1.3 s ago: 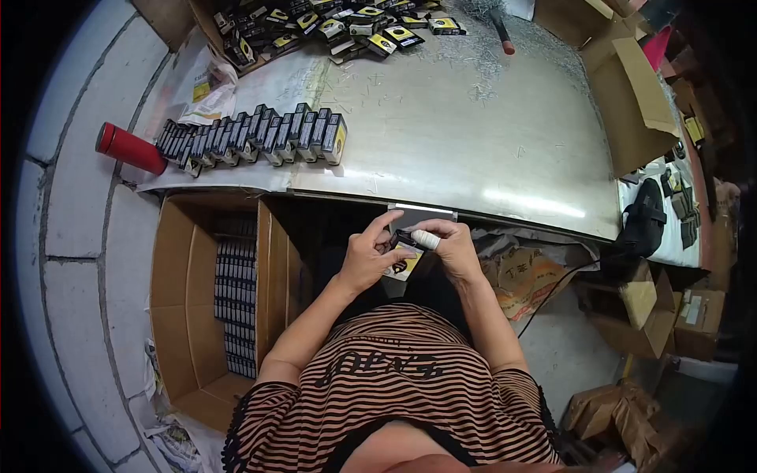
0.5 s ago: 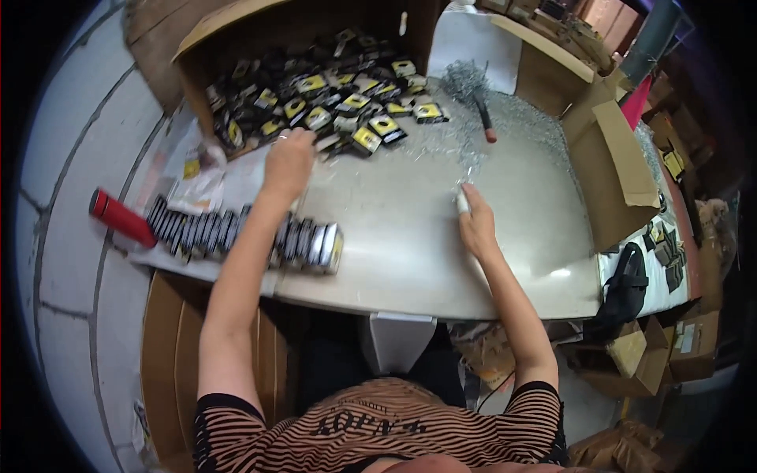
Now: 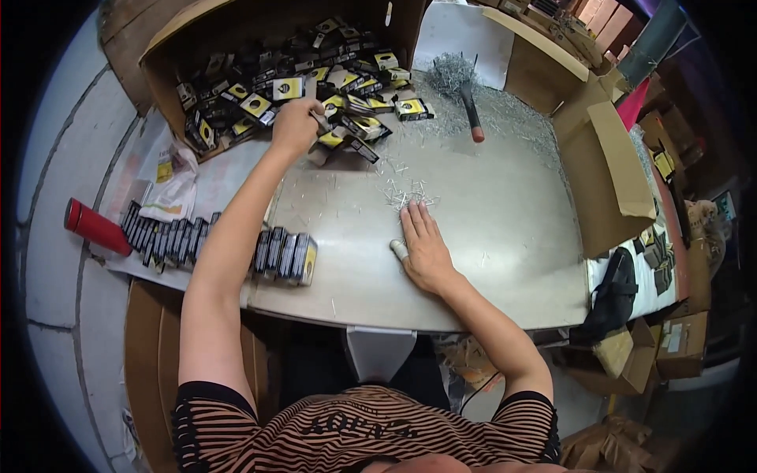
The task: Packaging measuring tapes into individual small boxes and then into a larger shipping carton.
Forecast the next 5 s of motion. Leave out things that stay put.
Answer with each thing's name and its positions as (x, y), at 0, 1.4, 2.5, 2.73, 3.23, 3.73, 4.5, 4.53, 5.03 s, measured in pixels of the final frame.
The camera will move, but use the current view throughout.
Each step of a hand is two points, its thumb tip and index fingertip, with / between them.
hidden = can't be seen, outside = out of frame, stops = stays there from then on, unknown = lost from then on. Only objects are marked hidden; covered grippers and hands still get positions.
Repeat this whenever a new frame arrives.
small black and yellow box: (319, 121) (372, 389) (367, 398) (357, 393) (347, 412) (351, 397) (314, 273) stops
small black and yellow box: hidden (378, 203) (378, 203) (378, 203) (378, 203) (378, 203) (384, 206) (386, 208) (326, 294)
left hand: (307, 119)/(319, 112) (371, 378)/(379, 368) (369, 396)/(375, 385) (357, 393)/(359, 379) (351, 409)/(334, 393) (358, 393)/(332, 354) (373, 198)/(401, 196) (376, 203)/(401, 193) (318, 282)/(330, 264)
right hand: (395, 244)/(406, 210) (387, 346)/(380, 323) (380, 390)/(372, 380) (392, 393)/(386, 380) (357, 405)/(341, 381) (362, 379)/(357, 373) (439, 153)/(437, 141) (441, 148)/(440, 138) (427, 242)/(428, 213)

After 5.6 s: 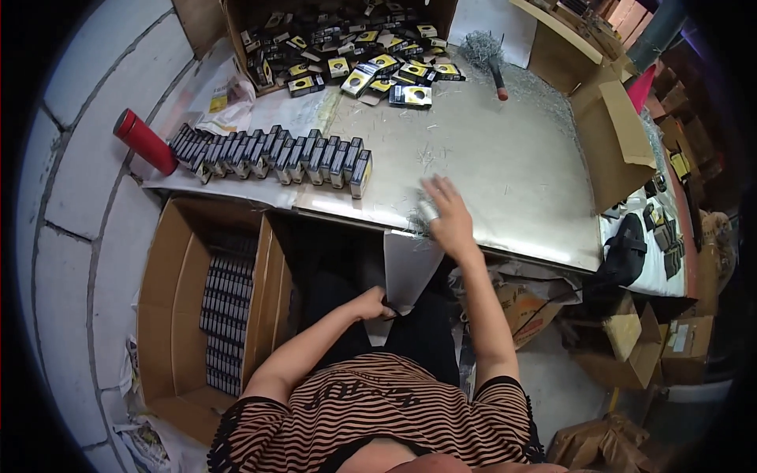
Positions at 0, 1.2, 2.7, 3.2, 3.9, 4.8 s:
small black and yellow box: (390, 310) (374, 317) (370, 174) stops
small black and yellow box: (410, 96) (410, 96) (410, 96) (386, 58) (389, 311) (385, 325)
left hand: (394, 315)/(399, 303) (375, 323)/(362, 286) (409, 125)/(404, 102) (394, 67)/(385, 64) (394, 314)/(397, 305) (384, 330)/(391, 319)
right hand: (426, 207)/(428, 184) (399, 299)/(384, 271) (448, 164)/(446, 150) (403, 131)/(400, 114) (407, 236)/(406, 209) (402, 315)/(394, 303)

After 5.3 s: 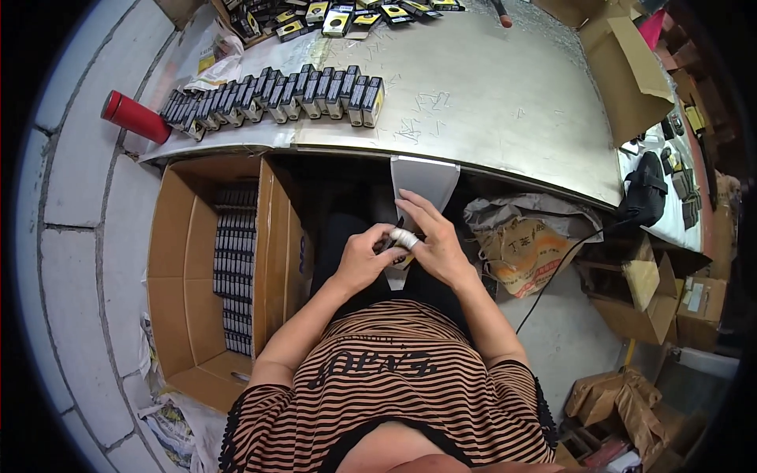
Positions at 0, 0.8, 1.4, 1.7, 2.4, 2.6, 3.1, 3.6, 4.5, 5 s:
small black and yellow box: (400, 251) (390, 230) (387, 251) (425, 145) (380, 107) stops
small black and yellow box: hidden hidden hidden hidden hidden hidden hidden (411, 31) (344, 72) (404, 250)
left hand: (399, 250)/(394, 232) (394, 221)/(370, 196) (398, 236)/(392, 203) (422, 140)/(418, 126) (456, 10)/outside outside (462, 25)/(459, 8) (416, 24)/(422, 12) (341, 68)/(339, 50) (411, 252)/(412, 247)
right hand: (402, 234)/(402, 200) (403, 207)/(393, 203) (406, 236)/(397, 220) (453, 147)/(443, 130) (577, 53)/(587, 53) (551, 24)/(561, 25) (504, 47)/(510, 33) (488, 98)/(503, 73) (457, 115)/(454, 93) (422, 152)/(427, 119)

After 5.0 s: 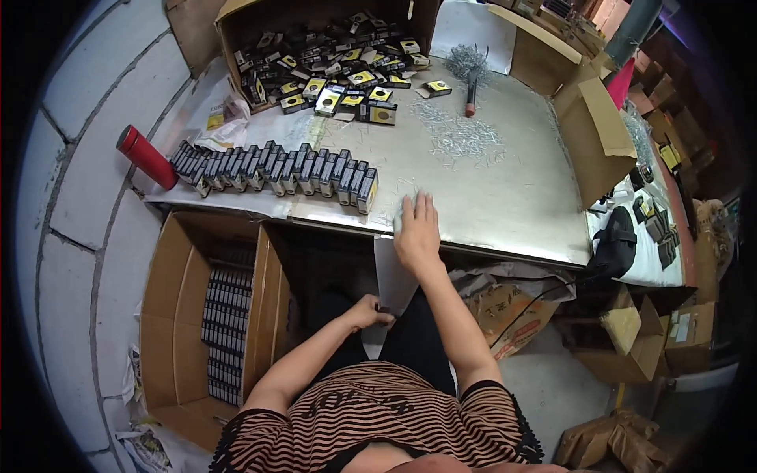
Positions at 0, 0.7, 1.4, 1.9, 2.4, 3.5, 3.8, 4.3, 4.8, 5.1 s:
small black and yellow box: (384, 313) (384, 321) (379, 314) (383, 301) (377, 298) (374, 197) stops
small black and yellow box: (378, 114) (378, 114) (378, 114) (378, 114) (378, 114) (386, 101) (386, 109) (358, 304) (387, 317) (380, 318)
left hand: (390, 316)/(392, 311) (389, 322)/(396, 305) (379, 311)/(386, 303) (379, 316)/(371, 283) (384, 294)/(373, 256) (392, 125)/(388, 97) (398, 112)/(389, 81) (361, 308)/(366, 293) (385, 323)/(395, 306) (388, 323)/(394, 309)
right hand: (403, 225)/(409, 196) (398, 314)/(387, 303) (396, 309)/(392, 302) (419, 283)/(405, 274) (395, 280)/(384, 274) (468, 163)/(467, 148) (459, 175)/(459, 156) (424, 187)/(427, 165) (423, 272)/(408, 248) (395, 315)/(385, 305)

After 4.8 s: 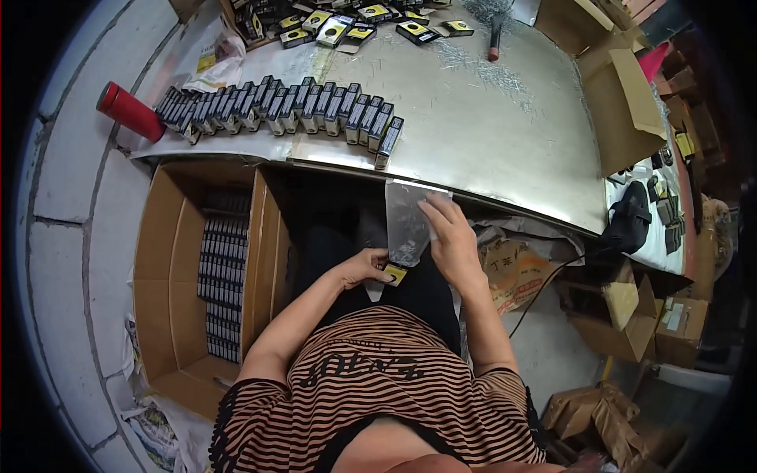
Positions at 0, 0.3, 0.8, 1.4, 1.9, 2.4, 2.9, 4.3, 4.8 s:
small black and yellow box: (394, 273) (387, 274) (378, 268) (382, 268) (418, 246) (409, 137) stops
small black and yellow box: hidden hidden hidden hidden hidden (366, 33) (405, 50) (396, 271) (395, 277)
left hand: (392, 280)/(403, 262) (395, 279)/(402, 265) (378, 274)/(372, 247) (389, 263)/(372, 220) (427, 229)/(425, 205) (381, 43)/(363, 39) (387, 47)/(406, 37) (394, 276)/(403, 252) (399, 290)/(392, 257)
right hand: (439, 229)/(425, 202) (404, 273)/(394, 261) (421, 269)/(416, 251) (393, 251)/(386, 245) (437, 226)/(428, 214) (466, 82)/(466, 68) (481, 158)/(472, 127) (411, 268)/(401, 253) (417, 262)/(394, 224)

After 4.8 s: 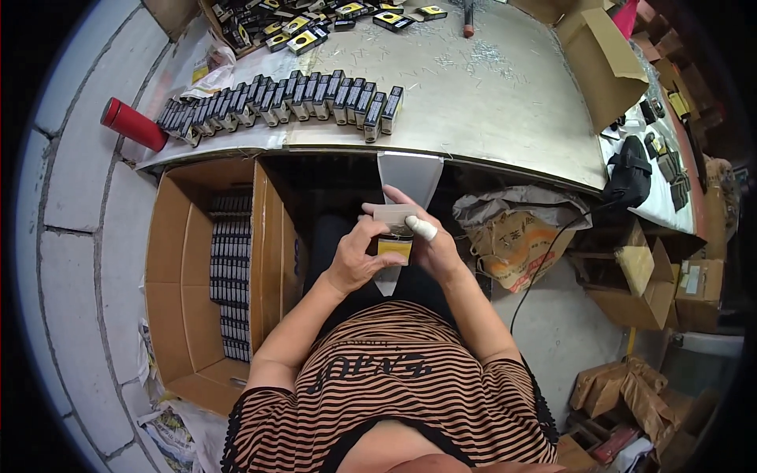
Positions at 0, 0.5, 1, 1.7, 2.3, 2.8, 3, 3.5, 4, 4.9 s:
small black and yellow box: (394, 241) (401, 233) (433, 165) (401, 115) stops
small black and yellow box: hidden hidden hidden (311, 29) (346, 225) (397, 250) (404, 252) (394, 255) (388, 236) (402, 222)
left hand: (400, 255)/(388, 220) (405, 230)/(383, 187) (443, 150)/(432, 129) (320, 35)/(310, 36) (350, 213)/(353, 207) (405, 244)/(407, 240) (400, 259)/(407, 240) (398, 263)/(403, 251) (397, 250)/(380, 225) (412, 220)/(389, 170)
right hand: (410, 218)/(385, 189) (406, 204)/(402, 201) (452, 147)/(444, 127) (467, 100)/(467, 86) (461, 105)/(457, 87) (421, 143)/(422, 112) (416, 192)/(412, 151) (405, 245)/(397, 234) (400, 212)/(379, 195) (411, 200)/(405, 193)

